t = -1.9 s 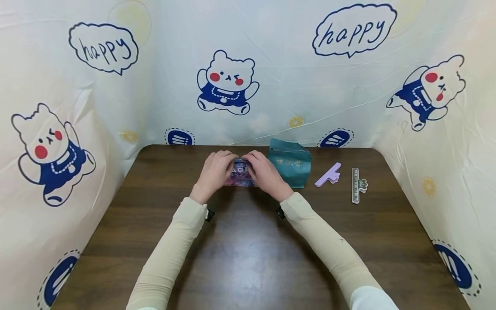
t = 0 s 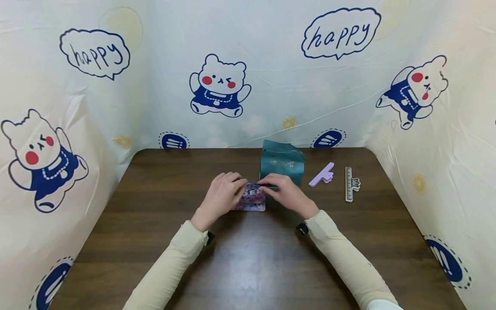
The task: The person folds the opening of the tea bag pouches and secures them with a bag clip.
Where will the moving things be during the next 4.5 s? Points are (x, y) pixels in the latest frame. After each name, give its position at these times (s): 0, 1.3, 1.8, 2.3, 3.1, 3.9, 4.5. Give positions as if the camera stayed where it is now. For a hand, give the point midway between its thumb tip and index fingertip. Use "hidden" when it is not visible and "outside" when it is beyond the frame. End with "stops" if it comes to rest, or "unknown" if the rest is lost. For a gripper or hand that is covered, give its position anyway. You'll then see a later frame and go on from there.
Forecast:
left hand: (239, 185) (247, 190) (246, 190) (246, 191) (246, 191) (234, 190) (231, 191)
right hand: (252, 188) (251, 191) (251, 191) (252, 190) (251, 192) (250, 193) (249, 198)

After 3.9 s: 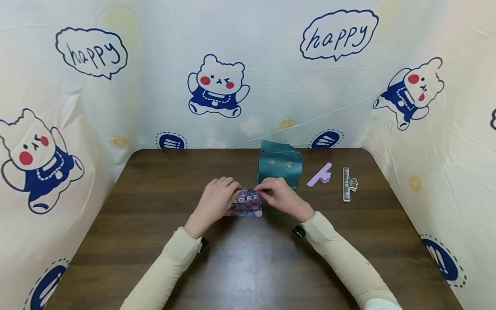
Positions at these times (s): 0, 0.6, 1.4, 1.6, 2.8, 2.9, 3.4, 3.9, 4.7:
right hand: (248, 193) (248, 199) (246, 201) (245, 202) (237, 196) stops

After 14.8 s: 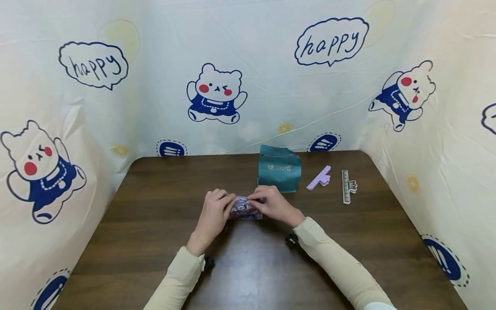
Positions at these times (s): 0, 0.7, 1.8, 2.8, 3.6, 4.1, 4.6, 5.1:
right hand: (239, 203) (242, 205) (248, 205) (249, 203) (254, 202) (300, 185) (322, 177) (320, 182)

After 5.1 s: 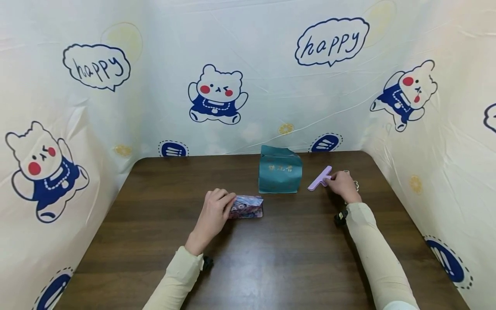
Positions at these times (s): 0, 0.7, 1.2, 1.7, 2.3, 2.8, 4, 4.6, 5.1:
lavender plastic bag clip: (321, 177) (320, 183) (318, 194) (316, 203) (294, 200) (278, 200) (262, 200) stops
right hand: (321, 183) (320, 178) (314, 184) (310, 200) (291, 197) (277, 196) (259, 195) stops

